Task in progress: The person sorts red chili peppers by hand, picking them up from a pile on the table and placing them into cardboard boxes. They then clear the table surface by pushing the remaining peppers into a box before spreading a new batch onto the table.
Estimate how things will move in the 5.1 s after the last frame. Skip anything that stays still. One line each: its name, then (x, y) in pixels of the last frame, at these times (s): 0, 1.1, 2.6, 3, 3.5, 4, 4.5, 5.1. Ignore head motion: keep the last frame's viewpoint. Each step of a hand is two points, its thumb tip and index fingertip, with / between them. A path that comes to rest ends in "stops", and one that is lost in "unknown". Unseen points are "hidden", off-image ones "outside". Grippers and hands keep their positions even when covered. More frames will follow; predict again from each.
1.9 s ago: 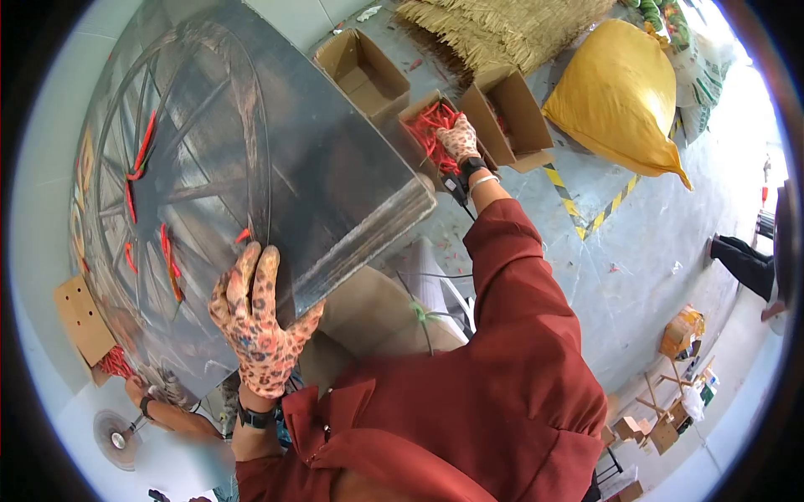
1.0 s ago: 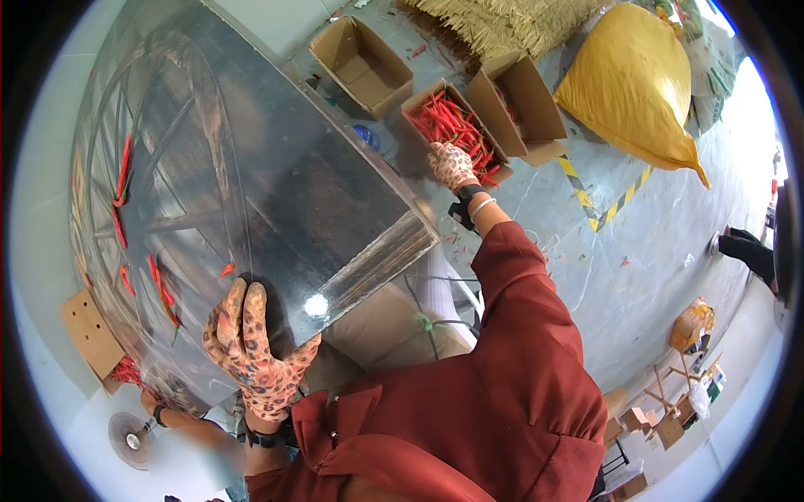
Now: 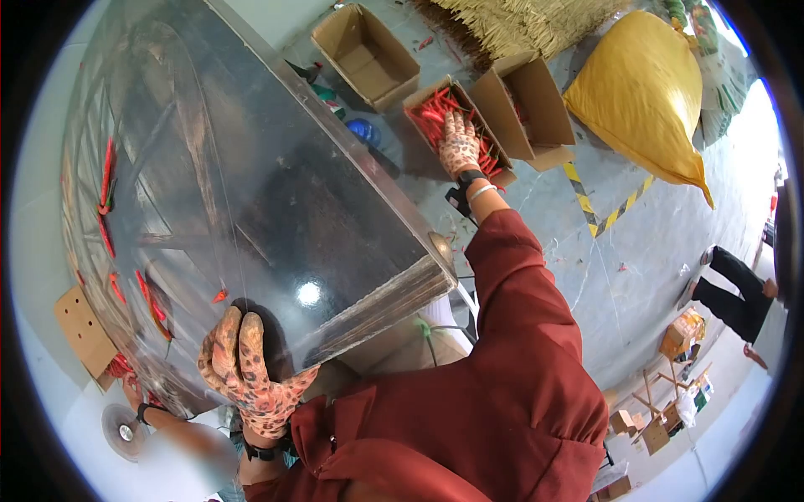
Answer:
bunch of red chili peppers: (108, 226) (108, 226) (111, 229) (113, 200) (120, 163) (103, 184) (103, 240) (111, 260)
orange-red chili pepper with green stem: (160, 323) (160, 323) (160, 323) (109, 297) (109, 293) (101, 318) (117, 395) (109, 401)
left hand: (311, 347)/(245, 313) (277, 383)/(227, 359) (101, 257)/(97, 241) (104, 226)/(101, 220) (108, 206)/(99, 181) (92, 231)/(97, 219) (80, 302)/(86, 281) (118, 315)/(104, 301)
right hand: (444, 143)/(451, 113) (467, 239)/(467, 228) (270, 318)/(245, 325) (267, 322)/(247, 322) unknown

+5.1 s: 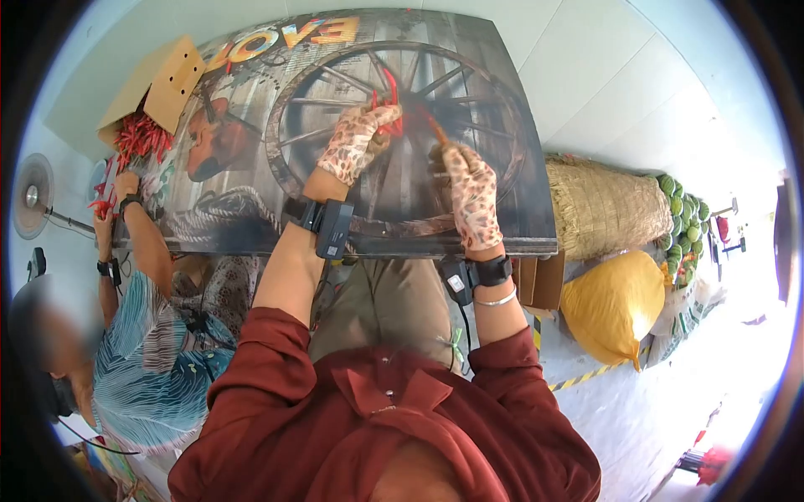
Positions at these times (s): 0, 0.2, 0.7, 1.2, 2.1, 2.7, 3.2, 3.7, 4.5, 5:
bunch of red chili peppers: (389, 110) (403, 118) (436, 138) (446, 149) (522, 312) hidden hidden hidden hidden hidden
left hand: (392, 128)/(394, 113) (409, 126)/(411, 129) (428, 166)/(427, 142) (429, 180)/(438, 147) (418, 255)/(426, 212) (421, 256)/(424, 209) (409, 258)/(414, 205) (403, 260)/(406, 210) (304, 218)/(301, 213) (292, 217)/(298, 199)
right hand: (442, 159)/(434, 152) (438, 152)/(434, 139) (432, 155)/(432, 134) (431, 156)/(431, 139) (516, 310)/(518, 306) (507, 303)/(509, 301) (477, 331)/(473, 329) (447, 292)/(435, 277) (407, 145)/(394, 142) (412, 136)/(395, 136)

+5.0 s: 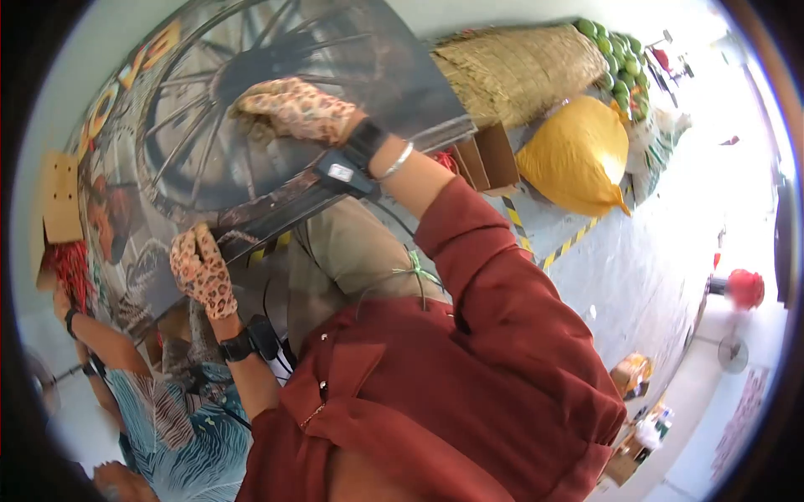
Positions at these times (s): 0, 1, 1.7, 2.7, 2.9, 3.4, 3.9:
left hand: (204, 243)/(199, 223) (196, 244)/(189, 225) (194, 248)/(187, 230) (202, 245)/(188, 237) (200, 248)/(194, 245) (328, 267)/(316, 255) (261, 268)/(236, 258)
right hand: (248, 103)/(237, 113) (250, 113)/(239, 121) (251, 109)/(239, 119) (251, 115)/(243, 119) (243, 124)/(232, 131) (342, 169)/(335, 174) (417, 63)/(400, 59)

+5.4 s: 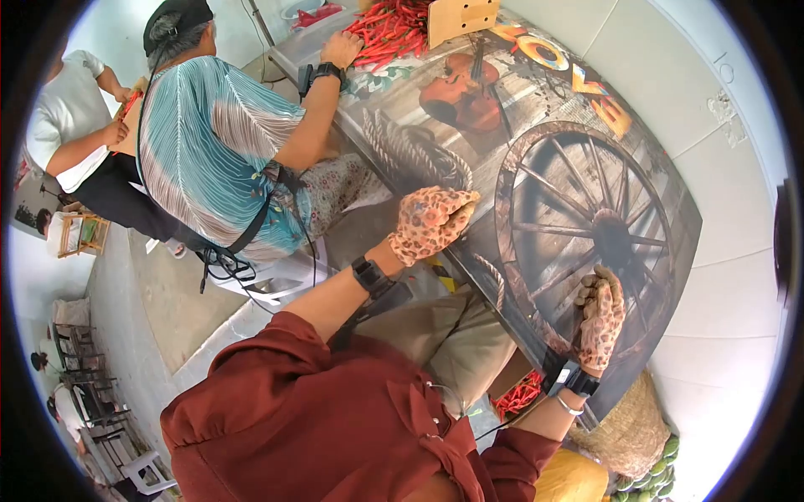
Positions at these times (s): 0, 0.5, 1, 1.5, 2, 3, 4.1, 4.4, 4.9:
cardboard chili box with vent holes: (455, 18) (455, 18) (455, 18) (455, 18) (455, 18) (455, 18) outside outside (522, 24)
left hand: (466, 211)/(474, 199) (465, 210)/(474, 199) (465, 212)/(474, 198) (466, 208)/(474, 197) (465, 210)/(475, 198) (465, 206)/(466, 196) (435, 19)/(437, 13) (428, 31)/(424, 28) (518, 65)/(511, 62)
right hand: (604, 282)/(597, 268) (604, 282)/(598, 268) (604, 282)/(597, 267) (604, 281)/(597, 268) (605, 284)/(598, 270) (605, 312)/(604, 301) (602, 282)/(595, 270) (597, 280)/(591, 269) (596, 277)/(588, 268)

